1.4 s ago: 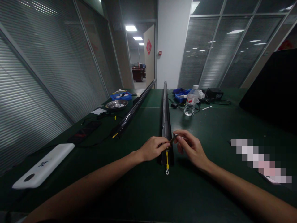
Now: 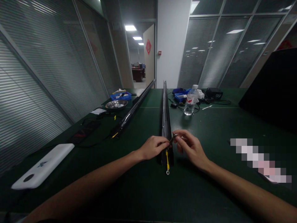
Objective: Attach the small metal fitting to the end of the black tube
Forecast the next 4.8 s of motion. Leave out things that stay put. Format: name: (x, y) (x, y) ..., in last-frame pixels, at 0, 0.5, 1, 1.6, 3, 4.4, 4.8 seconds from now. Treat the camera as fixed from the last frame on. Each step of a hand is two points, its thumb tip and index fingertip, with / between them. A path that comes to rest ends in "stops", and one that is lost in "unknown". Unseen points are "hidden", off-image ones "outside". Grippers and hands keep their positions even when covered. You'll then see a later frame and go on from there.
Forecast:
right hand: (177, 139)/(172, 135) (177, 138)/(173, 135) (176, 139)/(172, 135) (177, 138)/(172, 135) (173, 133)/(170, 132) stops

